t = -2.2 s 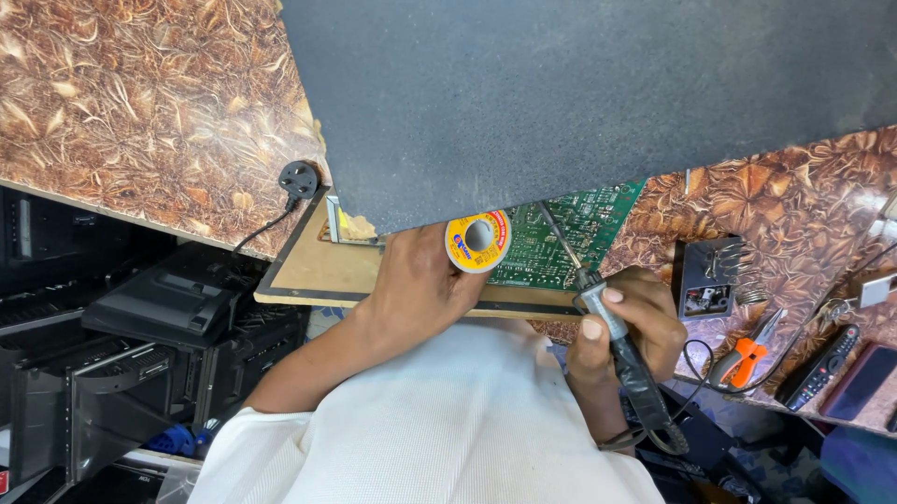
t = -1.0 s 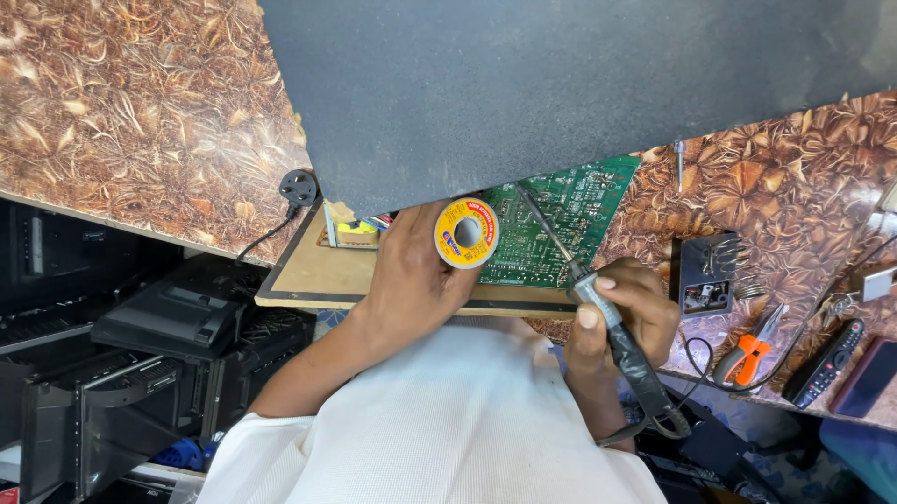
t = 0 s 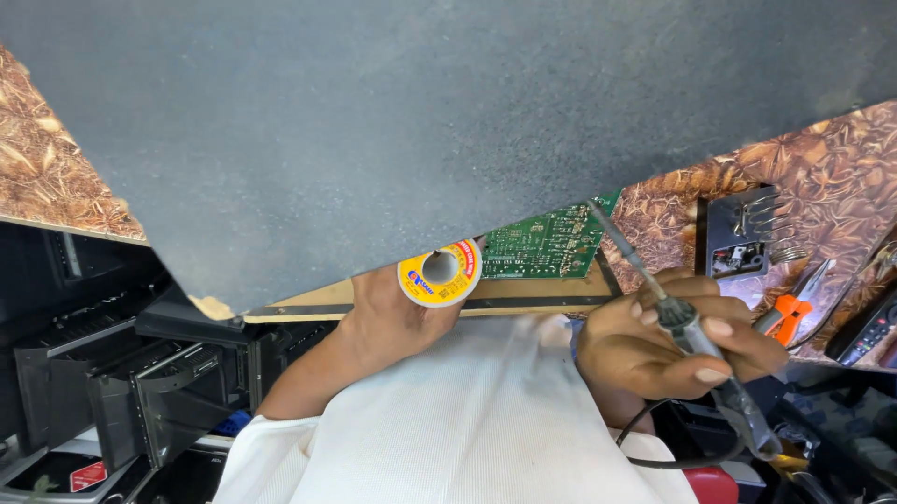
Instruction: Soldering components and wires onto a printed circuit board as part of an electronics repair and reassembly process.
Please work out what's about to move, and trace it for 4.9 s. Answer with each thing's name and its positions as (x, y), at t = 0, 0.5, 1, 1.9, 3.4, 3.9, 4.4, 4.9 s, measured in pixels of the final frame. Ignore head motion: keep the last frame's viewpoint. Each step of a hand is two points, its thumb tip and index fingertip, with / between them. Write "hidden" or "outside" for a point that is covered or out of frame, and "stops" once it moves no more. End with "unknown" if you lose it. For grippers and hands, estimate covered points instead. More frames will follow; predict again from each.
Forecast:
soldering iron with black taped handle: (683, 325) (724, 315) (722, 309) (658, 337) (684, 314) (694, 311) (746, 320) (725, 308)
solder wire spool with yellow label: (439, 270) (437, 290) (464, 288) (525, 354) (496, 245) (535, 229) (536, 246) (523, 278)
left hand: (456, 273)/(463, 249) (484, 265)/(466, 254) (516, 270)/(489, 249) (536, 335)/(550, 320) (499, 256)/(509, 225) (499, 248)/(537, 197) (512, 276)/(538, 229) (510, 266)/(511, 246)
right hand: (719, 372)/(715, 332) (759, 376)/(744, 321) (751, 366)/(744, 323) (610, 352)/(555, 310) (670, 337)/(591, 327) (658, 403)/(720, 338) (749, 362)/(762, 327) (755, 354)/(741, 320)

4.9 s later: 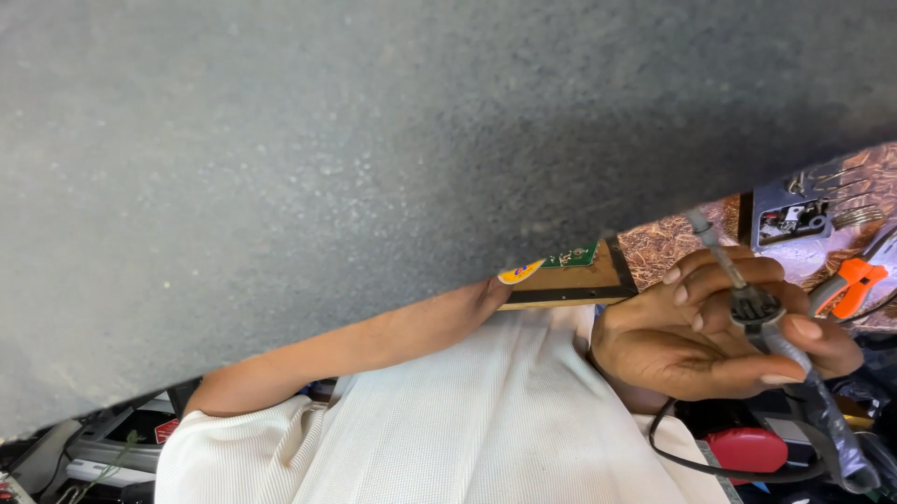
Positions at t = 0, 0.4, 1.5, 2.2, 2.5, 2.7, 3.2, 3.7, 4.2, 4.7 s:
soldering iron with black taped handle: (758, 314) (724, 310) (675, 310) (666, 311) (674, 310) (679, 307) (675, 303) stops
solder wire spool with yellow label: (521, 270) (516, 274) (527, 229) (526, 222) stops
left hand: (506, 257)/(507, 234) (494, 257)/(514, 224) (499, 263)/(528, 220) (496, 242)/(534, 179) (504, 241)/(536, 176) (504, 233)/(533, 175) (503, 234)/(533, 175) (504, 232)/(525, 172) (505, 220)/(524, 169) (507, 223)/(523, 170)
right hand: (793, 377)/(781, 327) (759, 356)/(754, 320) (682, 358)/(690, 343) (673, 363)/(671, 342) (682, 360)/(684, 340) (688, 357)/(691, 342) (683, 354)/(692, 335) (682, 355)/(687, 335) (675, 355)/(678, 338) (674, 359)/(675, 337)

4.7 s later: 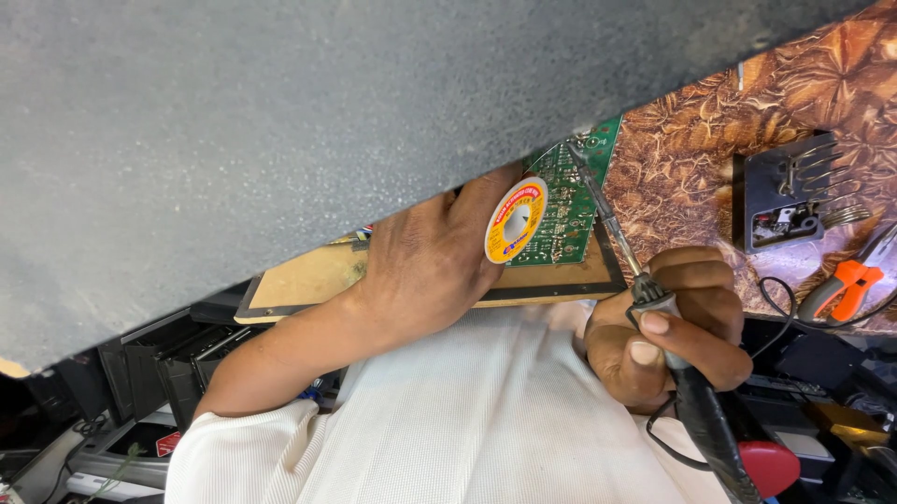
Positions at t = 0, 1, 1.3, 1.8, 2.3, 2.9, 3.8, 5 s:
soldering iron with black taped handle: (652, 298) (649, 297) (649, 297) (655, 306) (653, 303) (646, 301) (628, 309) (742, 297)
left hand: (500, 226)/(513, 174) (491, 234)/(510, 179) (493, 233)/(509, 179) (491, 229)/(508, 180) (491, 227)/(508, 180) (491, 230)/(508, 181) (486, 224)/(506, 182) (486, 233)/(493, 187)
right hand: (653, 347)/(656, 329) (656, 347)/(661, 327) (655, 349)/(657, 328) (666, 357)/(675, 335) (663, 357)/(665, 332) (650, 351)/(657, 334) (621, 357)/(626, 337) (797, 358)/(774, 309)

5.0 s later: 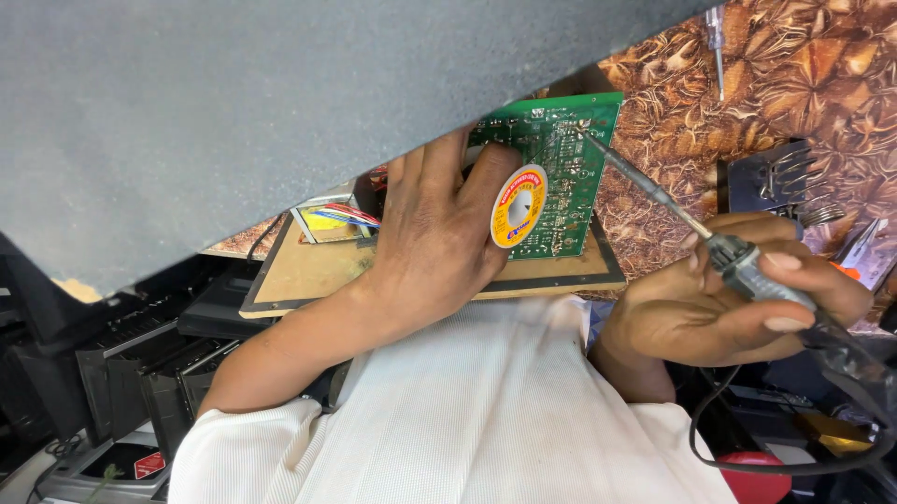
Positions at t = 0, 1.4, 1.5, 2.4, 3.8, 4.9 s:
soldering iron with black taped handle: (739, 263) (648, 280) (648, 285) (652, 273) (642, 276) (643, 290)
right hand: (791, 312)/(768, 275) (650, 330)/(649, 298) (655, 338)/(656, 307) (657, 327)/(654, 292) (645, 328)/(649, 293) (644, 344)/(643, 309)

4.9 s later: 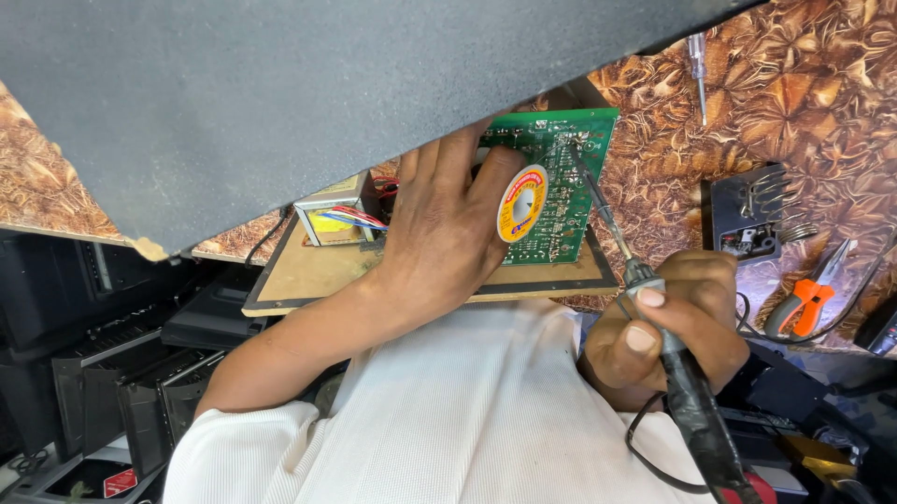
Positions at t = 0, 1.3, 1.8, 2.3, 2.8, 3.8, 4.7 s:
left hand: (491, 208)/(507, 171) (500, 181)/(512, 155) (497, 184)/(514, 156) (505, 185)/(515, 154) (501, 201)/(512, 155) (499, 193)/(508, 164) (496, 199)/(508, 166)

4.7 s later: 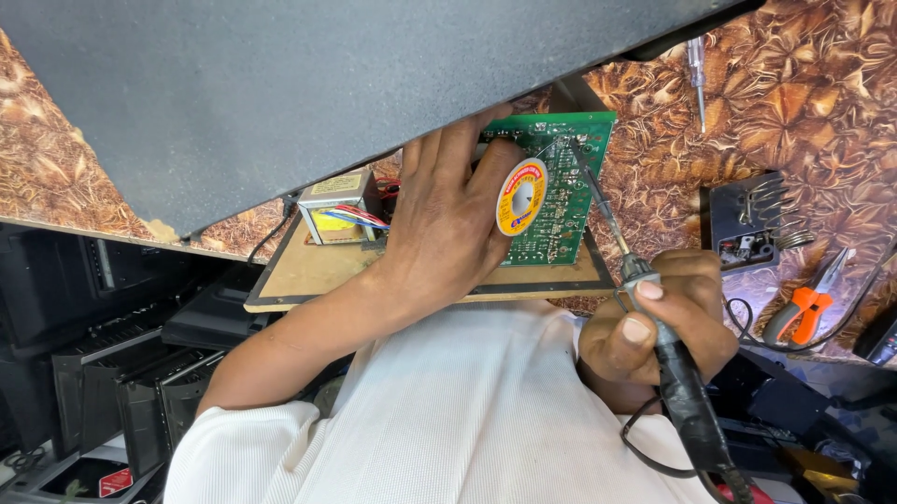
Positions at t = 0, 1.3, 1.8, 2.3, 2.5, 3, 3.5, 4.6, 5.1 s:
soldering iron with black taped handle: (639, 276) (710, 172) (719, 298) (669, 271) (664, 269) (669, 273) (667, 273) (677, 265) (713, 236)
right hand: (642, 321)/(653, 299) (719, 193)/(732, 174) (741, 339)/(753, 318) (684, 305)/(708, 292) (681, 302)/(705, 290) (688, 307)/(709, 294) (686, 304)/(707, 293) (698, 295)/(716, 282) (754, 259)/(750, 245)

